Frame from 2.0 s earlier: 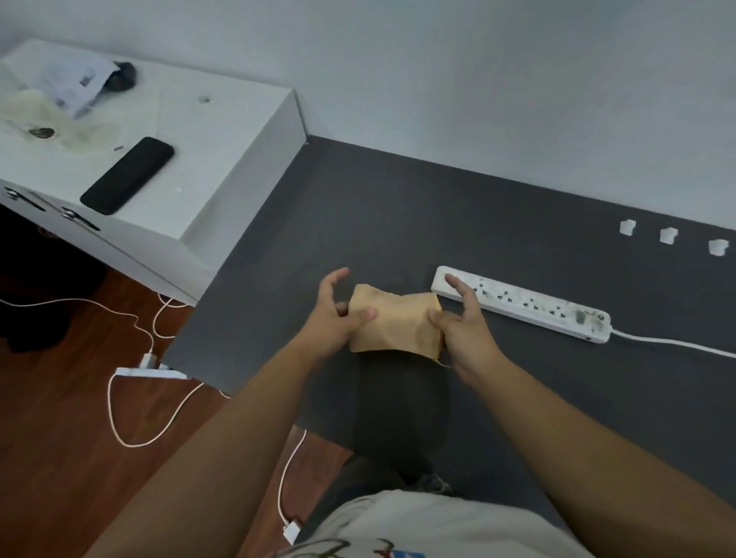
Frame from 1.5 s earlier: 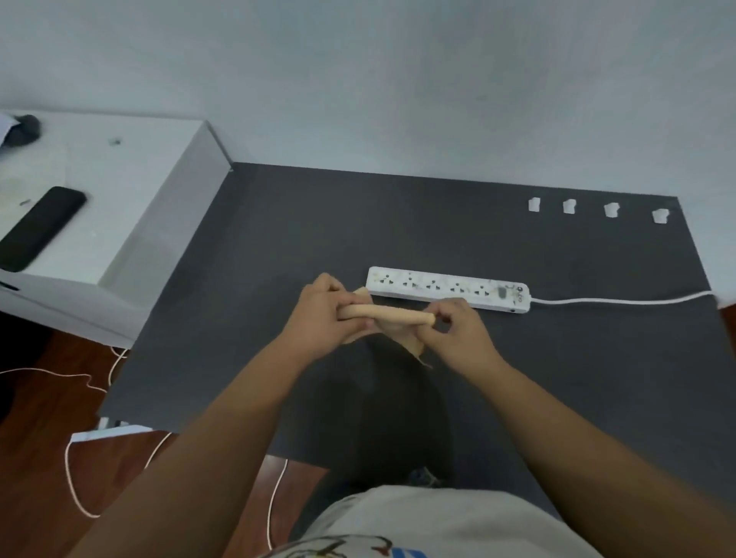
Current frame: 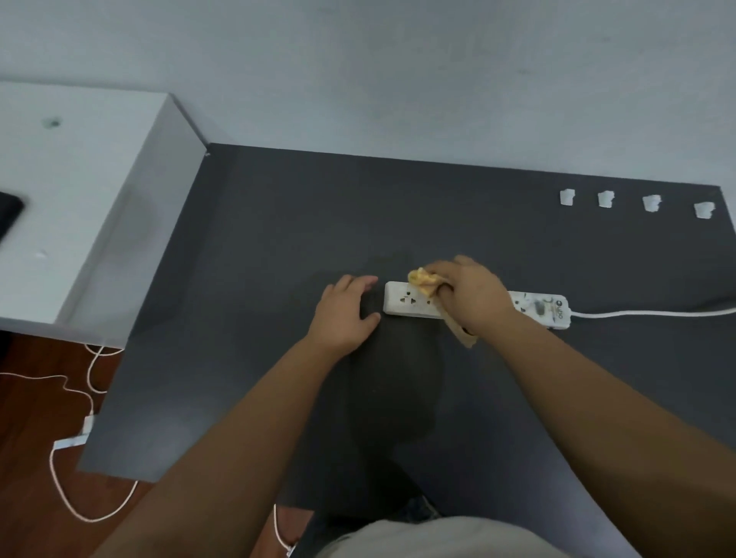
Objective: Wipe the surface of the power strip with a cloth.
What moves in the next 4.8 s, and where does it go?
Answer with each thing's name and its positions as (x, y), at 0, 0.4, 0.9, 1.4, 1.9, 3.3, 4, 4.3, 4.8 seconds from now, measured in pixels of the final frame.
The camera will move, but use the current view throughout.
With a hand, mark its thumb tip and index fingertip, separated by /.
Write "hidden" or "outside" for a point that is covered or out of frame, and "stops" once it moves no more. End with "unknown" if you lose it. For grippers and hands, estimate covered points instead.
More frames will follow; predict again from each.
yellow cloth: (434, 293) (438, 316) (469, 308) (462, 304) (450, 304) (482, 336) (513, 314) (504, 308) (489, 347)
left hand: (377, 312)/(373, 274) (397, 319)/(398, 273) (419, 317)/(420, 275) (396, 316)/(416, 270) (389, 313)/(409, 271) (417, 319)/(425, 277) (452, 322)/(458, 279) (434, 321)/(454, 279) (443, 322)/(452, 277)
right hand: (442, 282)/(423, 267) (440, 306)/(423, 292) (479, 302)/(465, 285) (471, 303)/(456, 283) (458, 305)/(441, 284) (481, 325)/(462, 308) (523, 319)/(506, 294) (513, 315)/(499, 291) (505, 343)/(477, 323)

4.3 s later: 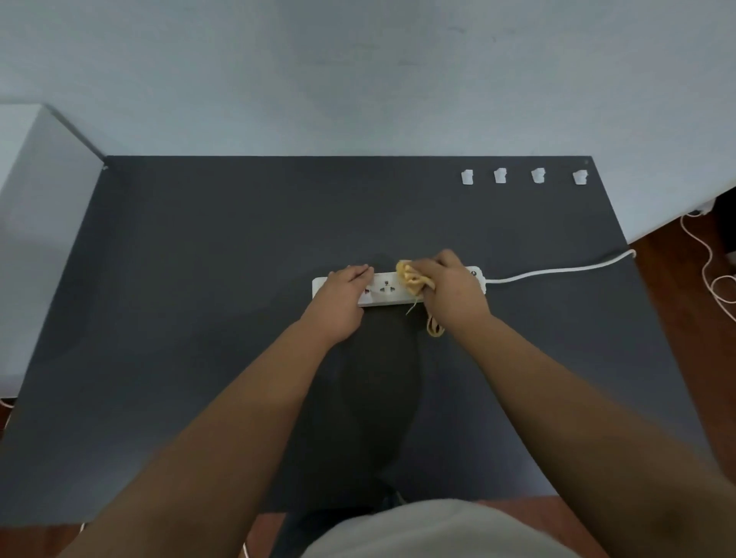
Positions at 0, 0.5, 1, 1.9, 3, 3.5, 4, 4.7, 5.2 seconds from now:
yellow cloth: (416, 283) (407, 322) (461, 281) (422, 317) (472, 308) (484, 278) (452, 287) (499, 302) (504, 297)
left hand: (356, 305)/(369, 263) (364, 305)/(367, 261) (408, 297)/(404, 256) (388, 293)/(396, 263) stops
right hand: (424, 288)/(410, 269) (421, 316)/(395, 302) (473, 279)/(458, 260) (433, 312)/(409, 295) (480, 306)/(461, 290) (495, 287)/(476, 266) (466, 290)/(443, 268) (507, 295)/(494, 281) (513, 292)/(507, 273)

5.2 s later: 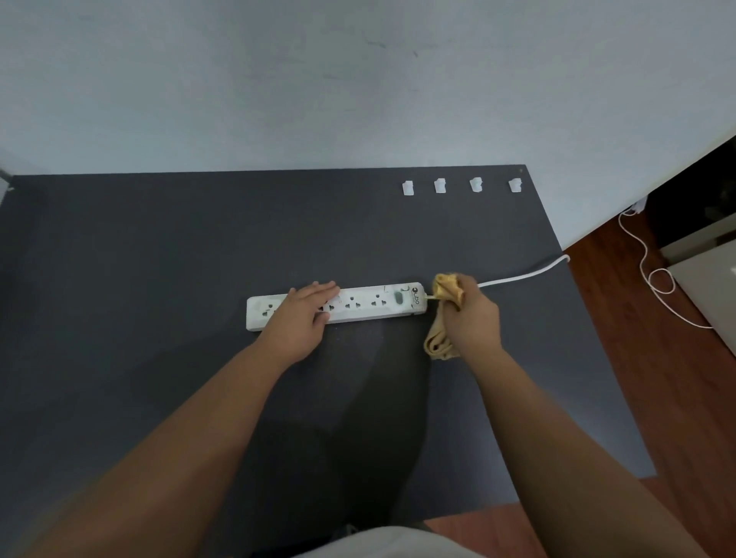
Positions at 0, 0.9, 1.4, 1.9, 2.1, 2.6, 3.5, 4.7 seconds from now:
yellow cloth: (444, 308) (353, 304) (309, 298) (295, 298) (280, 348) (335, 307) (428, 310) (433, 307)
left hand: (323, 309)/(336, 282) (261, 335)/(254, 285) (248, 336)/(215, 271) (254, 333)/(214, 267) (256, 330)/(226, 269) (262, 331)/(251, 281) (401, 311)/(407, 275) (419, 304)/(423, 282)
right hand: (452, 303)/(446, 284) (362, 301)/(362, 288) (316, 292)/(314, 281) (305, 300)/(286, 275) (287, 341)/(258, 325) (348, 313)/(334, 286) (438, 302)/(429, 299) (435, 302)/(439, 291)

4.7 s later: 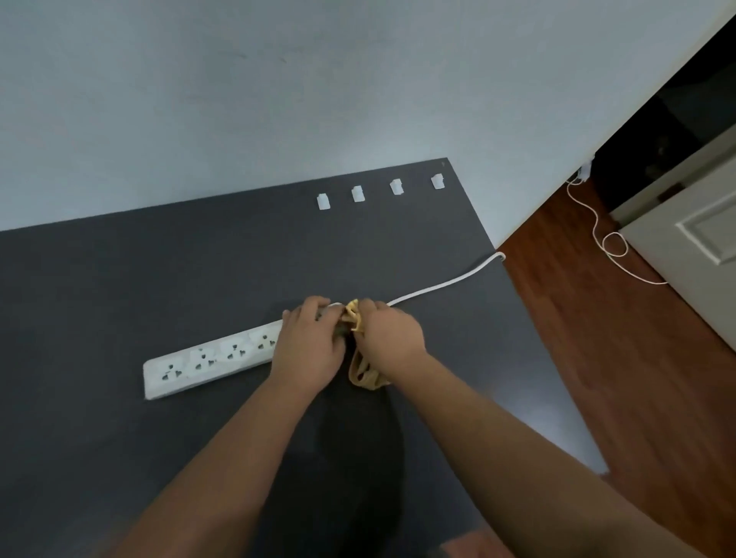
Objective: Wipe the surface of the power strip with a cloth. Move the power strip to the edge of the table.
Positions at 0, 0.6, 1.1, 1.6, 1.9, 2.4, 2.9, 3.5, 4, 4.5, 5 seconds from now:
yellow cloth: (357, 331) (389, 314) (505, 267) (470, 288) (484, 274) (348, 326) (330, 314) (288, 363) (150, 375) (10, 468) outside
left hand: (339, 332)/(342, 307) (354, 321)/(352, 314) (357, 319)/(352, 316) (357, 317)/(352, 316) (362, 317)/(352, 307) (285, 352)/(271, 317) (250, 363)/(237, 327) (255, 376)/(253, 342) (76, 376)/(140, 358) outside outside
right hand: (357, 326)/(362, 313) (403, 311)/(394, 300) (519, 261)/(511, 259) (482, 284)/(468, 274) (497, 268)/(492, 262) (356, 320)/(350, 300) (340, 310)/(324, 298) (291, 325)/(284, 331) (185, 337)/(162, 350) (24, 481)/(37, 426) outside

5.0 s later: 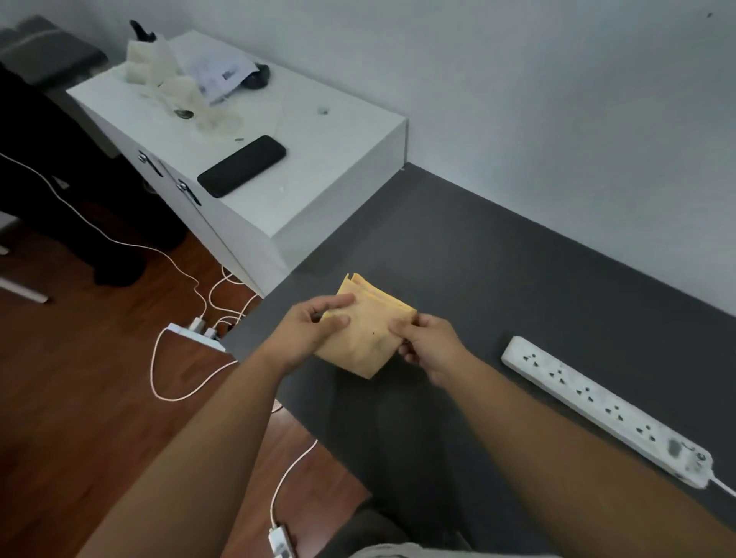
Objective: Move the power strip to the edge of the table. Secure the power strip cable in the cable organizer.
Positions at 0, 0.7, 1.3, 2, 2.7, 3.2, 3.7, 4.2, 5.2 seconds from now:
yellow cloth: (365, 327) (334, 318) (336, 325) (336, 325) hidden hidden hidden hidden hidden
white power strip with cable: (605, 410) (605, 410) (605, 410) (598, 406) (612, 282) (603, 271) (585, 267) stops
left hand: (350, 318)/(355, 299) (357, 342)/(359, 310) (502, 370)/(518, 336) (549, 385)/(581, 373) (571, 268)/(586, 245) (566, 250)/(571, 243) (688, 331)/(698, 295) outside outside
right hand: (392, 325)/(391, 325) (393, 359)/(391, 342) (552, 401)/(556, 377) (701, 487)/(720, 459) (715, 335)/(735, 342) (691, 314)/(706, 315) outside outside outside

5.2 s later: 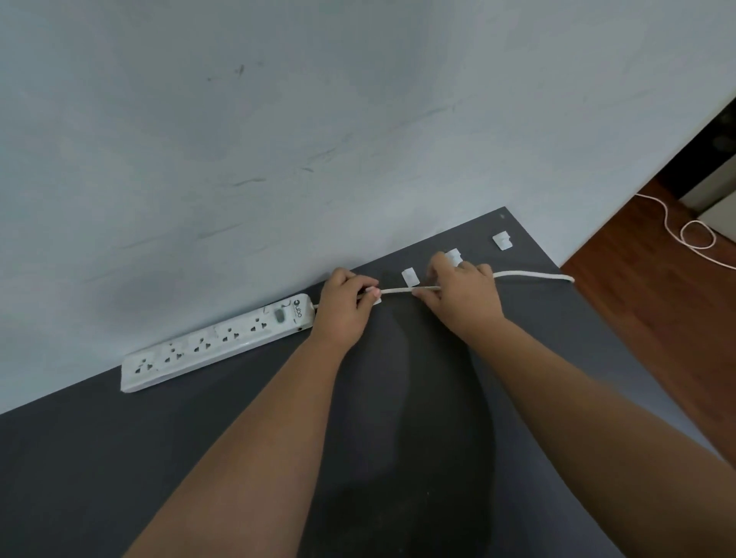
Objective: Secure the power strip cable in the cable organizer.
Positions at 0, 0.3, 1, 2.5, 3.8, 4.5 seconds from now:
left hand: (375, 290)/(377, 284) (412, 274)/(407, 256) (409, 273)/(410, 263) (460, 252)/(452, 244) (496, 227)/(494, 229) (504, 256)/(502, 225)
right hand: (418, 286)/(435, 278) (443, 278)/(442, 278) (443, 266)/(454, 254) (535, 249)/(532, 227) (541, 244)/(542, 250) (540, 243)/(533, 229)

